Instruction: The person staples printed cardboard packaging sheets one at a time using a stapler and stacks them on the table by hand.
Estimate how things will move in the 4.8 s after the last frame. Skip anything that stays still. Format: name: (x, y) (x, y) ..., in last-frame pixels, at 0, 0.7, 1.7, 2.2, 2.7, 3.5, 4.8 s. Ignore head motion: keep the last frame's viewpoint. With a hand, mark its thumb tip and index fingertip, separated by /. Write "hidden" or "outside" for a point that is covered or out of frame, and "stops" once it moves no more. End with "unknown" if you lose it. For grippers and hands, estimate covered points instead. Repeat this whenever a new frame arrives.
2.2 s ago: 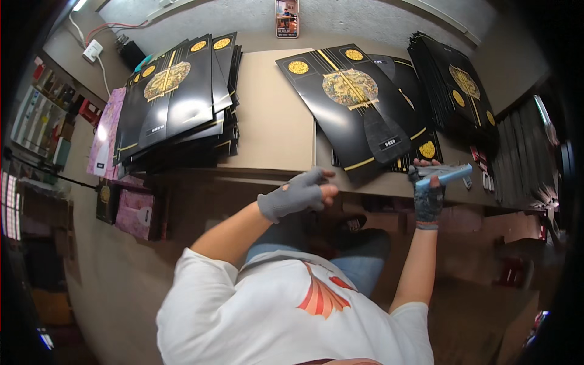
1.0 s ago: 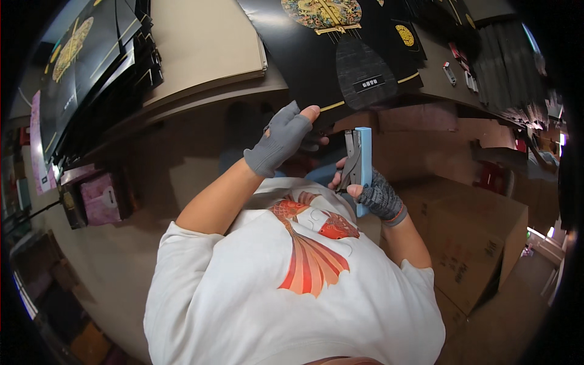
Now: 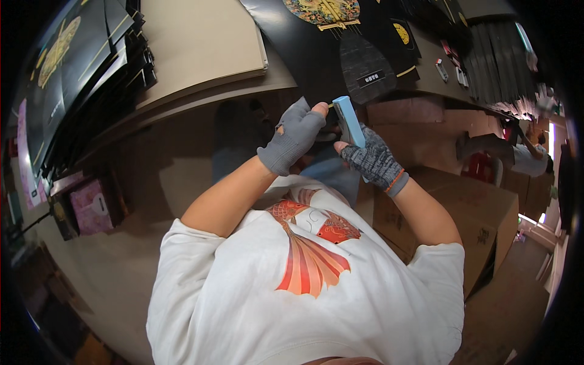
light blue plier stapler: (349, 123) (402, 113) (370, 138) (359, 150) (362, 146) (374, 150) (412, 124)
black and gold printed packaging sheet: (336, 22) (322, 24) (311, 20) hidden (56, 71) stops
black and gold printed packaging sheet: (400, 24) (400, 24) (400, 24) (400, 24) (400, 24) outside (364, 22)
left hand: (324, 105)/(329, 107) (279, 105)/(285, 87) (266, 98)/(251, 75) unknown
right hand: (335, 148)/(338, 133) (388, 115)/(388, 117) (360, 155)/(363, 147) (353, 160)/(346, 154) (352, 162)/(350, 145) (367, 168)/(365, 147) (401, 126)/(398, 127)

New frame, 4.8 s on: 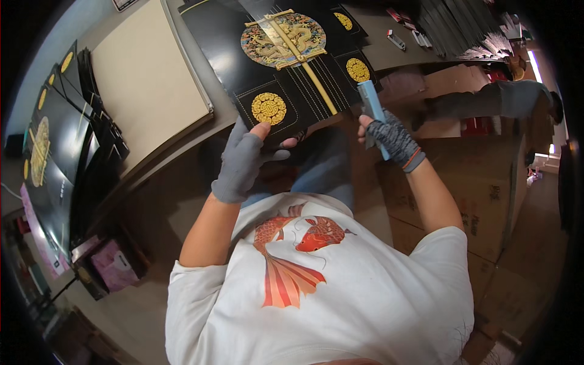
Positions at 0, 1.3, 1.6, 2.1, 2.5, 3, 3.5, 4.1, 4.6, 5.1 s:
light blue plier stapler: (372, 109) (393, 170) (383, 151) (375, 154) (337, 137) (314, 135) (356, 100) (350, 104) (357, 139) (346, 150)
black and gold printed packaging sheet: (278, 32) (280, 29) (257, 44) (247, 34) (243, 44) (245, 48) (229, 61) (223, 55) (35, 150) (42, 162)
left hand: (268, 123)/(273, 108) (309, 140)/(309, 99) (140, 61)/(143, 49) (300, 140)/(285, 155) (284, 124)/(284, 130) (279, 136)/(280, 140) (231, 152)/(234, 132) (220, 145)/(208, 118) (33, 246)/(26, 235) (217, 98)/(204, 70)
right hand: (361, 116)/(361, 118) (395, 186)/(378, 171) (384, 161)/(370, 149) (367, 173)/(363, 157) (339, 159)/(329, 140) (308, 160)/(314, 146) (344, 115)/(349, 113) (338, 118)/(345, 119) (358, 142)/(343, 143) (344, 155)/(331, 153)

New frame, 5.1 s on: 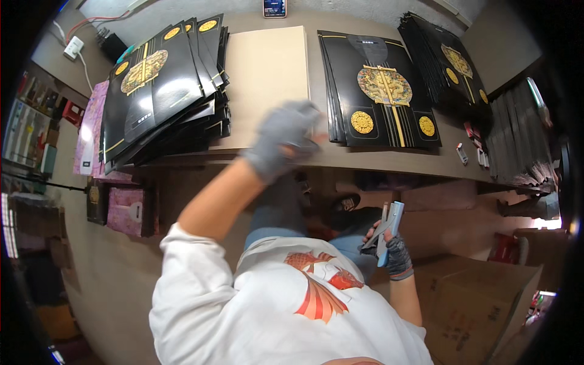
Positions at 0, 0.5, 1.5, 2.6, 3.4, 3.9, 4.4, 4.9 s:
light blue plier stapler: (389, 228) (398, 240) (384, 234) (394, 217) (425, 220) (427, 263) (410, 243) (407, 225)
black and gold printed packaging sheet: (382, 79) (381, 92) (390, 123) (390, 122) (387, 121) (387, 131) (345, 106) (344, 108)
left hand: (321, 140)/(321, 114) (359, 170)/(360, 149) (361, 191)/(367, 191) (356, 190)/(360, 175) (349, 229)/(366, 203) (378, 210)/(375, 209) (304, 88)/(297, 74) (357, 195)/(359, 192)
right hand: (386, 231)/(376, 226) (393, 245)/(387, 234) (371, 248)/(373, 234) (381, 224)/(379, 221) (412, 221)/(414, 227) (437, 266)/(421, 254) (402, 253)/(399, 238) (396, 240)/(396, 227)

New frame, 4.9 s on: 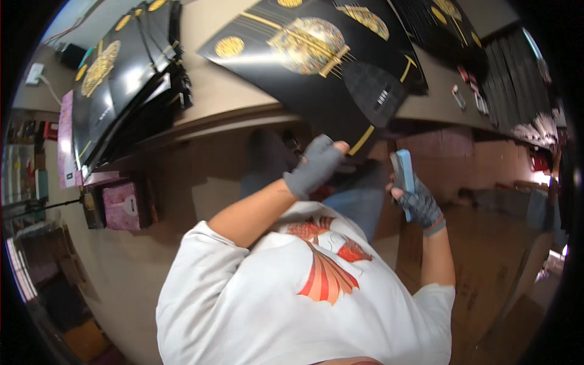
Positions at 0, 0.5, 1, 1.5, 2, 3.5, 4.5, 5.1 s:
light blue plier stapler: (404, 176) (363, 169) (367, 163) (408, 143) (397, 157) (394, 191) (377, 176) (403, 165)
black and gold printed packaging sheet: (320, 57) (331, 66) (322, 69) (319, 70) (309, 52) (105, 75) stops
black and gold printed packaging sheet: (364, 19) (364, 19) (364, 19) (364, 19) (364, 19) (364, 42) (375, 70) (376, 70)
left hand: (345, 146)/(347, 143) (330, 152)/(333, 154) (329, 148)/(328, 152) (302, 145)/(307, 136) (272, 122)/(263, 94) (343, 146)/(350, 120) (349, 151)/(355, 147) (336, 142)/(340, 128)
right hand: (394, 193)/(393, 178) (355, 192)/(356, 168) (356, 183)/(361, 178) (397, 154)/(402, 156) (389, 167)/(385, 166) (385, 199)/(381, 187) (367, 191)/(366, 177) (387, 175)/(387, 173)

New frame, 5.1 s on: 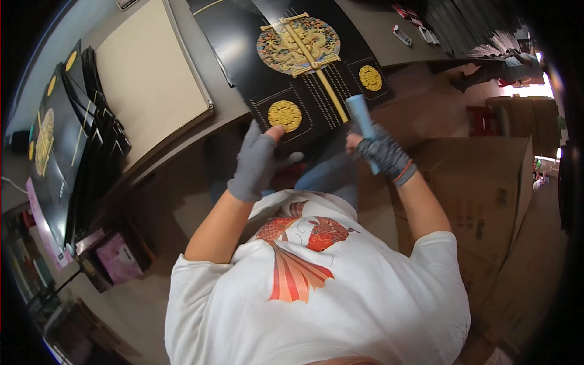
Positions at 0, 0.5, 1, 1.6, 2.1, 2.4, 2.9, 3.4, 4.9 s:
light blue plier stapler: (362, 123) (380, 113) (374, 139) (395, 152) (375, 148) (344, 150) (325, 148) (350, 139) (348, 139)
black and gold printed packaging sheet: (294, 37) (280, 38) (281, 39) (248, 46) (245, 53) (260, 53) (259, 52) (250, 52) (192, 49)
left hand: (279, 126)/(281, 110) (263, 131)/(267, 113) (336, 124)/(336, 126) (133, 67)/(119, 63) (321, 145)/(322, 145) (293, 137)/(285, 147) (291, 142)/(294, 151) (253, 138)/(255, 124) (172, 160)/(155, 123)
right hand: (348, 139)/(349, 137) (367, 125)/(371, 125) (363, 145)/(363, 149) (398, 153)/(383, 149) (369, 165)/(364, 150) (342, 169)/(336, 153) (320, 172)/(322, 155) (338, 156)/(335, 148) (344, 151)/(342, 150)

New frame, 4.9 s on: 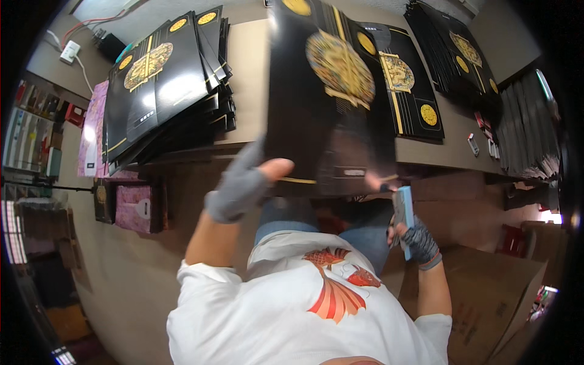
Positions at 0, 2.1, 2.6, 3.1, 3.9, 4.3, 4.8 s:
light blue plier stapler: (404, 214) hidden hidden hidden (389, 233) stops
black and gold printed packaging sheet: (340, 89) (149, 76) stops
left hand: (286, 162)/(279, 124) (431, 285)/(468, 284) (416, 303)/(455, 289) (413, 208)/(421, 204) (380, 164)/(367, 118) (376, 166)/(364, 124) (373, 163)/(373, 129)

